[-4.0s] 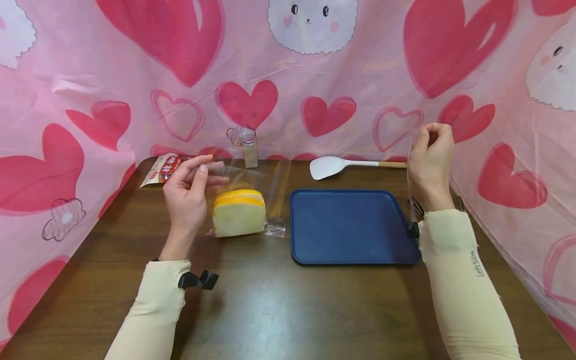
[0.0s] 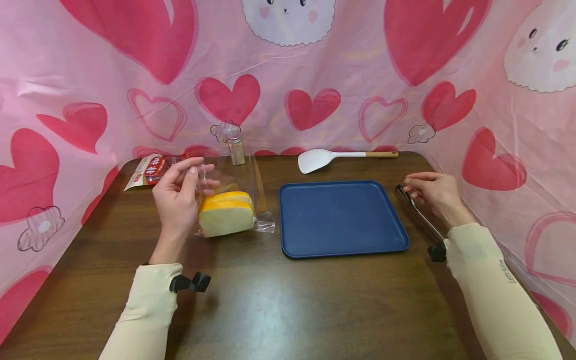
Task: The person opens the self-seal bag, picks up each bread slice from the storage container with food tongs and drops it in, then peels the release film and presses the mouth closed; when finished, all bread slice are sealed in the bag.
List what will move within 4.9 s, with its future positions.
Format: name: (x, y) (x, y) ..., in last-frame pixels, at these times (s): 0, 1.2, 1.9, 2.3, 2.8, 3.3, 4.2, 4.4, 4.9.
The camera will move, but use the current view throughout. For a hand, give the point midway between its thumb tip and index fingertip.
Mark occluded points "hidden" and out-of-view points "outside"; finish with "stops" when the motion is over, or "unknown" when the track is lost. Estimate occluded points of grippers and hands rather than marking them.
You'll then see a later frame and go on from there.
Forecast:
thin clear release film strip: (409, 195) (403, 195) (401, 186) (391, 194) (395, 198) (411, 214) (396, 185) (396, 186) (396, 195)
right hand: (408, 179) (409, 181) (402, 175) (397, 190) (402, 182) (402, 193) (400, 191) (402, 192) (404, 195)

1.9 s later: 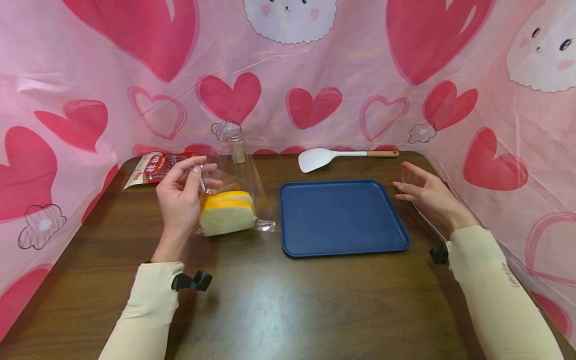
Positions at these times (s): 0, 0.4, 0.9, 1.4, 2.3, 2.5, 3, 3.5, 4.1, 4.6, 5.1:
thin clear release film strip: (402, 185) (391, 193) (396, 197) (412, 213) (396, 184) (397, 185) (397, 194) (409, 191) (406, 183) (399, 182) (399, 182)
right hand: (403, 174) (398, 189) (403, 182) (403, 192) (401, 190) (403, 192) (405, 194) (414, 180) (416, 163) (336, 155) (256, 160)

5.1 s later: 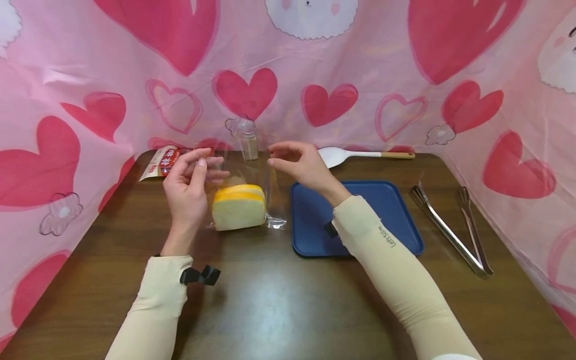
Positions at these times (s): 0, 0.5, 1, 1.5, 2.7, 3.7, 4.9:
left hand: (204, 152) (196, 149) (198, 151) (198, 153) (193, 159) (201, 167) (201, 158)
right hand: (271, 157) (289, 159) (287, 154) (289, 153) (293, 152) (292, 152) (224, 178)

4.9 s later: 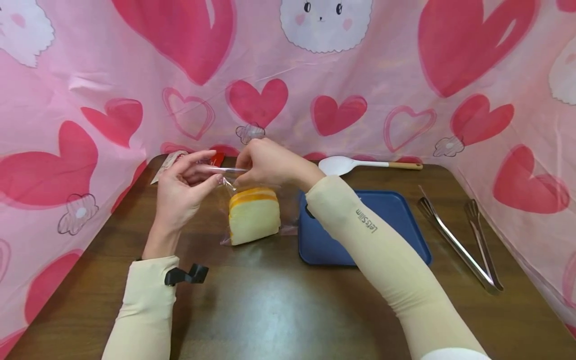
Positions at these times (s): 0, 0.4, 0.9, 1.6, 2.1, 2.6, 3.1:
left hand: (214, 164) (219, 165) (217, 165) (213, 165) (227, 202) (225, 207) (212, 195)
right hand: (236, 184) (250, 183) (282, 178) (302, 174) (304, 175) (297, 207) (296, 207)

